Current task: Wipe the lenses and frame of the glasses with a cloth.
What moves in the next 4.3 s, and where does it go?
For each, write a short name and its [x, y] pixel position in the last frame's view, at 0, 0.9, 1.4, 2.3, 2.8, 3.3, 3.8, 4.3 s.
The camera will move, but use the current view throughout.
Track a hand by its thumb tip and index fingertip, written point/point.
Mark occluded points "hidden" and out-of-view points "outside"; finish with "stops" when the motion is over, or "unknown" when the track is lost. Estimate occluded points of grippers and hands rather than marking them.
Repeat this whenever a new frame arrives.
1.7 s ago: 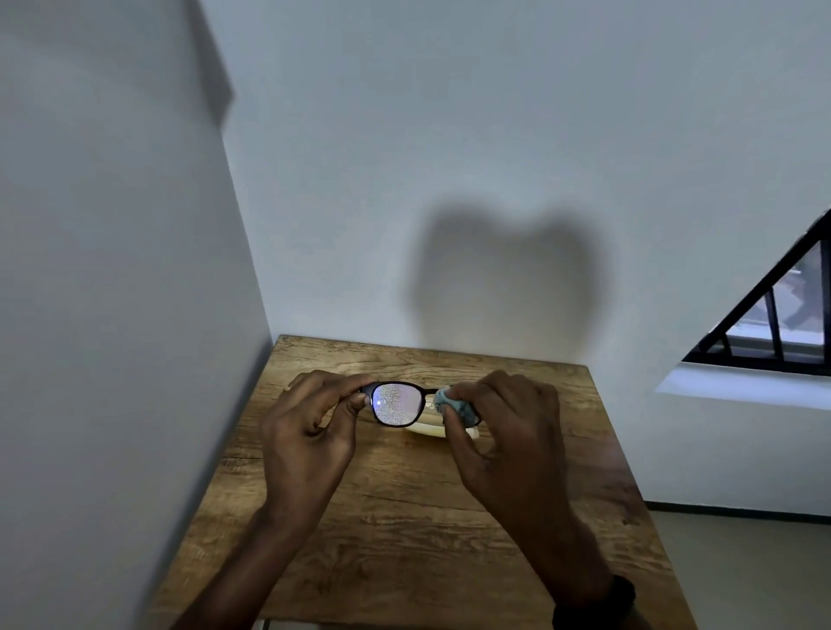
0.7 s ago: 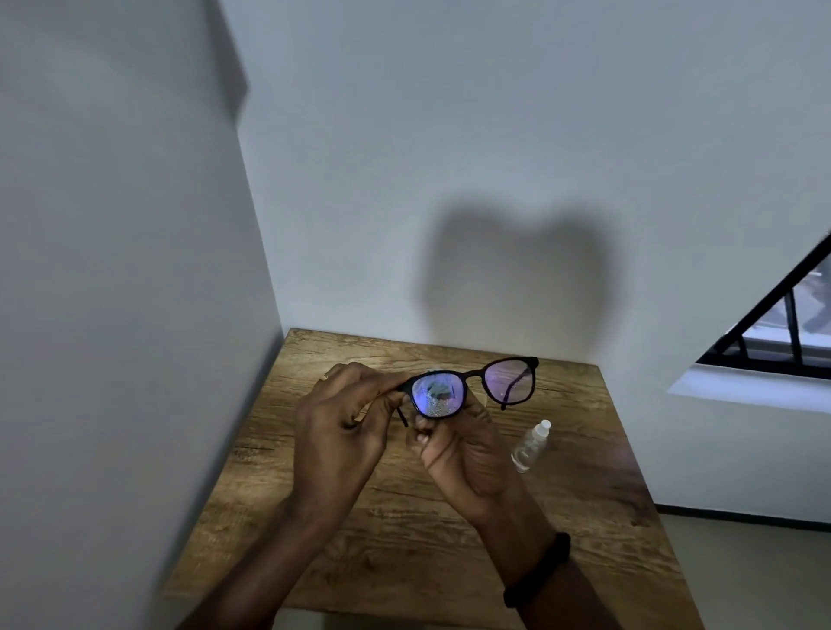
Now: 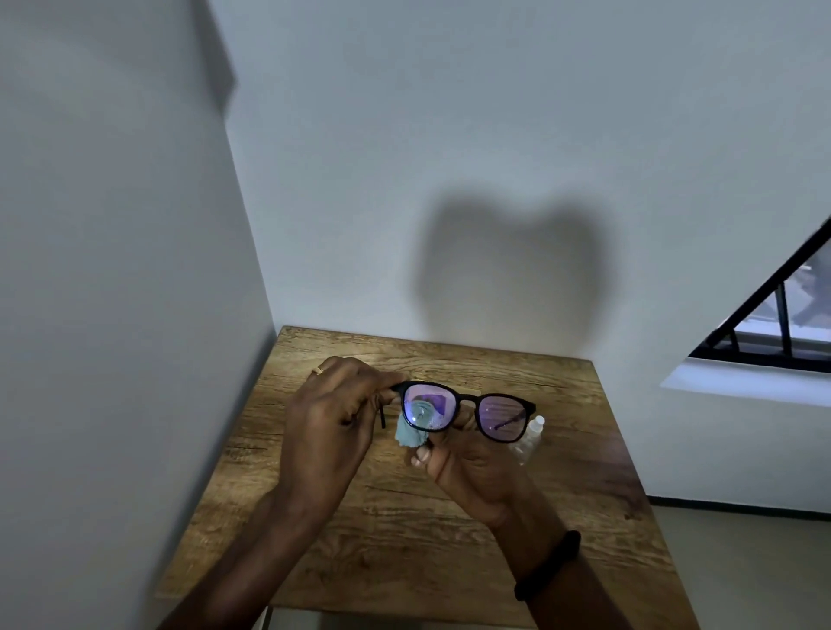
black-framed glasses: [466, 409] [477, 402] [482, 410] [460, 391] [446, 400] [439, 398] stops
light blue cleaning cloth: [415, 423] [441, 407] [443, 432] [472, 427] [486, 401] [462, 408] [492, 415] [467, 414]
left hand: [371, 396]/[396, 371] [376, 404]/[403, 378] [377, 401]/[404, 375] [376, 380]/[387, 368] [366, 386]/[378, 377] [354, 386]/[369, 373] stops
right hand: [431, 421]/[412, 408] [439, 403]/[439, 399] [443, 418]/[432, 411] [475, 432]/[464, 422] [481, 403]/[477, 399] [461, 423]/[448, 407] [467, 414]/[458, 400] [459, 426]/[445, 413]

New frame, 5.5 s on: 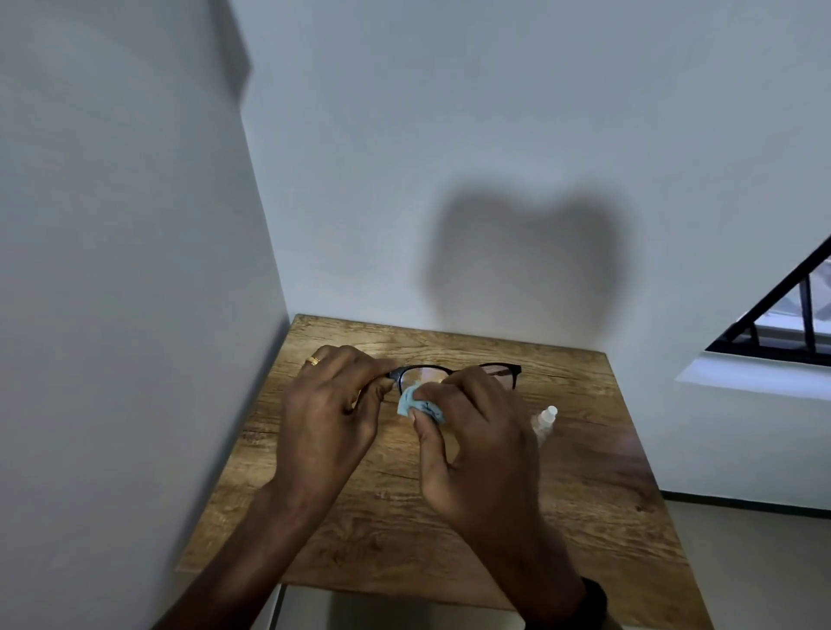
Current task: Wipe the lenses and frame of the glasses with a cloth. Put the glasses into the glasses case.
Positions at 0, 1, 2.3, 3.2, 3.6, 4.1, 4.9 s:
black-framed glasses: [457, 381] [457, 389] [452, 390] [471, 391] [467, 392] [477, 394] [494, 405]
light blue cleaning cloth: [418, 403] [410, 418] [513, 496] stops
left hand: [381, 374]/[390, 363] [377, 389]/[392, 377] [373, 371]/[383, 359] [402, 375]/[403, 354] [403, 375]/[400, 351] [410, 374]/[408, 350] [423, 386]/[425, 361]
right hand: [421, 414]/[425, 394] [418, 425]/[414, 406] [514, 494]/[520, 487] [537, 401]/[529, 380] [534, 406]/[531, 383] [554, 402]/[546, 390] [564, 413]/[563, 397]

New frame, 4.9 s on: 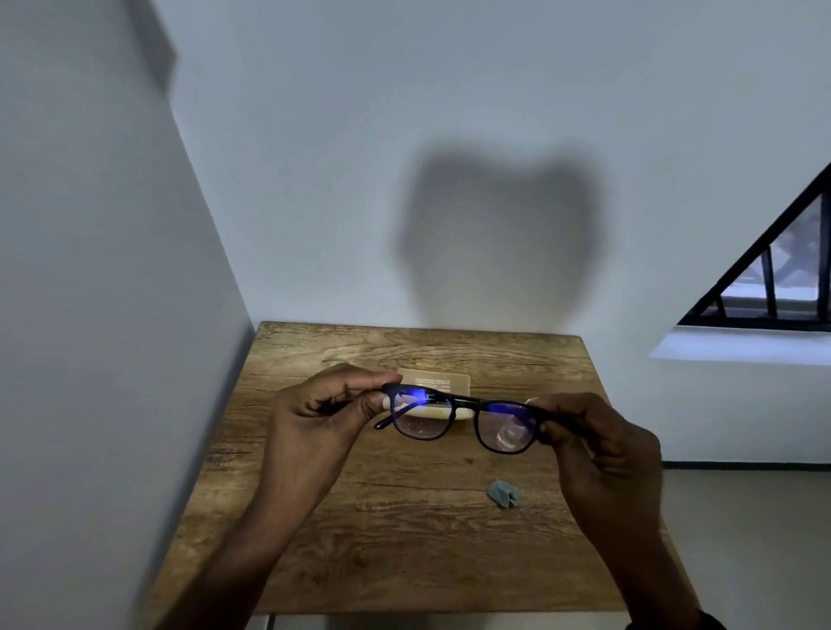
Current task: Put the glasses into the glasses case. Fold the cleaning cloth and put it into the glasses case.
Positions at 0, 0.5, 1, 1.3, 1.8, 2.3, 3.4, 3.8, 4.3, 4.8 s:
black-framed glasses: [465, 416] [528, 372] [477, 382] [417, 403] [375, 426] [361, 436] [368, 456] [375, 465] stops
light blue cleaning cloth: [503, 494] [503, 494] [503, 494] [503, 494] [503, 494] [503, 494] [503, 494] [502, 492] [501, 490] [455, 469]
translucent yellow glasses case: [434, 394] [434, 394] [428, 402] [400, 432] [386, 440] [385, 442] [381, 448] [380, 444] [391, 451] [391, 451]
left hand: [388, 400]/[389, 374] [408, 404]/[412, 384] [397, 427]/[401, 422] [370, 466]/[373, 458] [372, 470]/[348, 436] [365, 479]/[343, 427] [367, 477]/[345, 438] [366, 471]/[356, 440] [376, 473]/[365, 441] [444, 467]/[441, 440]
right hand: [539, 417]/[536, 400] [569, 431]/[567, 413] [520, 452]/[517, 439] [465, 455]/[460, 447] [444, 460]/[435, 450] [429, 464]/[432, 449] [426, 465]/[436, 443] [472, 471]/[474, 453] [511, 506]/[515, 482] [464, 466]/[455, 467]

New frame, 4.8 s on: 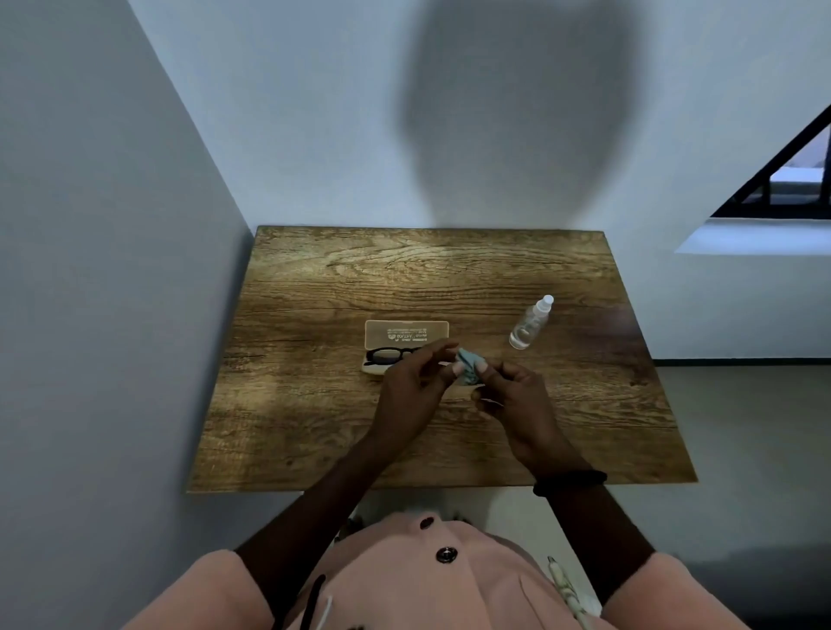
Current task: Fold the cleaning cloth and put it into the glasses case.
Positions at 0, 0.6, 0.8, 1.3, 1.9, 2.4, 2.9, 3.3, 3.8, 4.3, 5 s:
light blue cleaning cloth: [469, 366] [458, 362] [463, 362] [458, 368] [465, 353] [492, 392] [484, 364] [485, 383] [458, 374] [486, 366] [513, 402]
left hand: [458, 364]/[454, 339] [451, 353]/[457, 344] [447, 357]/[457, 347] [449, 349]/[456, 354] [425, 341]/[436, 342] [494, 367]/[477, 354] [457, 352]/[464, 350] [461, 359]/[464, 344] [450, 351]/[451, 338] [438, 389]/[447, 373] [485, 379]/[496, 373]
right hand: [478, 363]/[469, 365] [471, 349]/[463, 345] [481, 348]/[473, 344] [475, 352]/[476, 346] [505, 343]/[495, 343] [490, 342]/[482, 336] [513, 344]/[499, 329] [521, 332]/[511, 324] [453, 378]/[468, 369] [552, 322]/[526, 320] [534, 348]/[516, 348]

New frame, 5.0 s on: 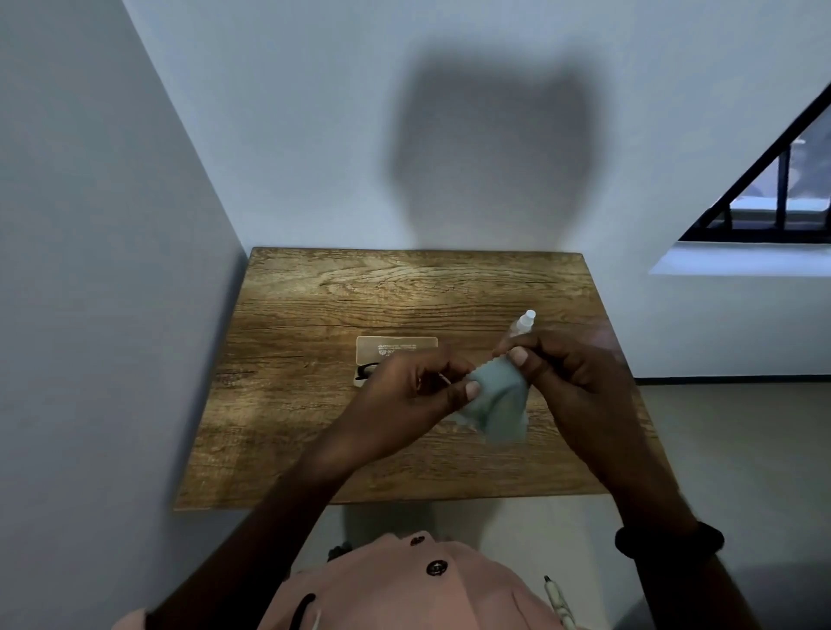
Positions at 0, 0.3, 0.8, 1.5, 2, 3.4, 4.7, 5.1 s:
light blue cleaning cloth: [496, 400] [492, 392] [504, 392] [482, 436] [482, 426] [480, 417] [492, 416] [492, 416]
left hand: [471, 382]/[481, 376] [449, 383]/[453, 375] [443, 375]/[447, 377] [438, 481]/[442, 471] [434, 436]/[438, 426] [449, 385]/[450, 377] [450, 398]/[448, 383] [468, 398]/[463, 382]
right hand: [514, 352]/[498, 351] [542, 343]/[528, 336] [567, 356]/[555, 346] [523, 492]/[521, 487] [531, 452]/[528, 452] [522, 405]/[523, 402] [445, 434]/[453, 436] [474, 434]/[472, 435]

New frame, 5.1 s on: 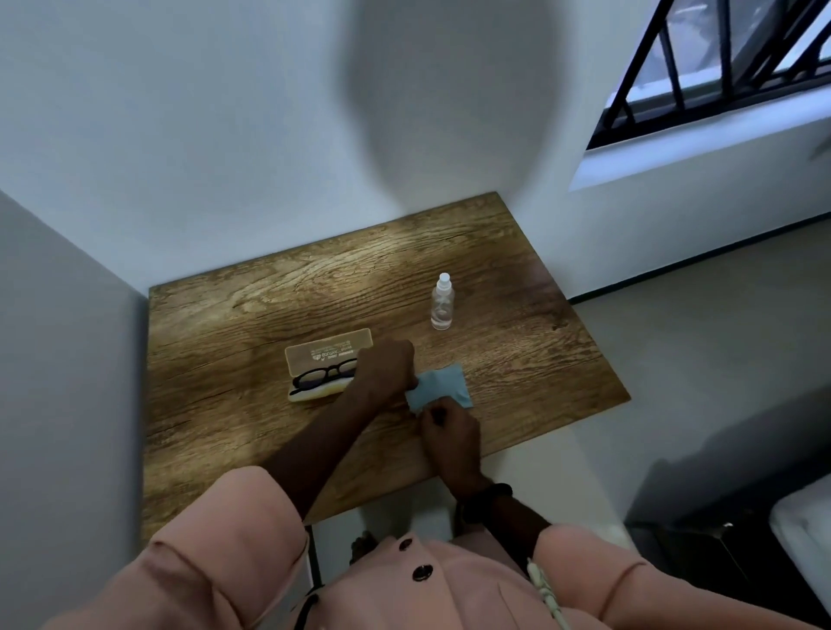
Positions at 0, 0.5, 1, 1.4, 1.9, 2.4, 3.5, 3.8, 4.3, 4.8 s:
light blue cleaning cloth: [439, 388] [449, 390] [451, 389] [452, 388] [448, 390] [453, 399] [453, 393] [421, 364] [329, 322] [326, 367]
left hand: [411, 378]/[403, 364] [451, 361]/[444, 356] [438, 348]/[432, 349] [433, 377]/[423, 372] [429, 377]/[427, 376] [434, 396]/[436, 389] [440, 390]/[437, 388] [401, 358]/[396, 354] [300, 323]/[290, 319] [312, 361]/[305, 363]
right hand: [425, 413]/[424, 414] [472, 402]/[467, 405] [502, 410]/[502, 402] [464, 368]/[457, 355] [460, 373]/[460, 370] [472, 393]/[468, 388] [463, 387]/[467, 384] [435, 357]/[436, 354] [348, 311]/[351, 301] [337, 355]/[342, 352]

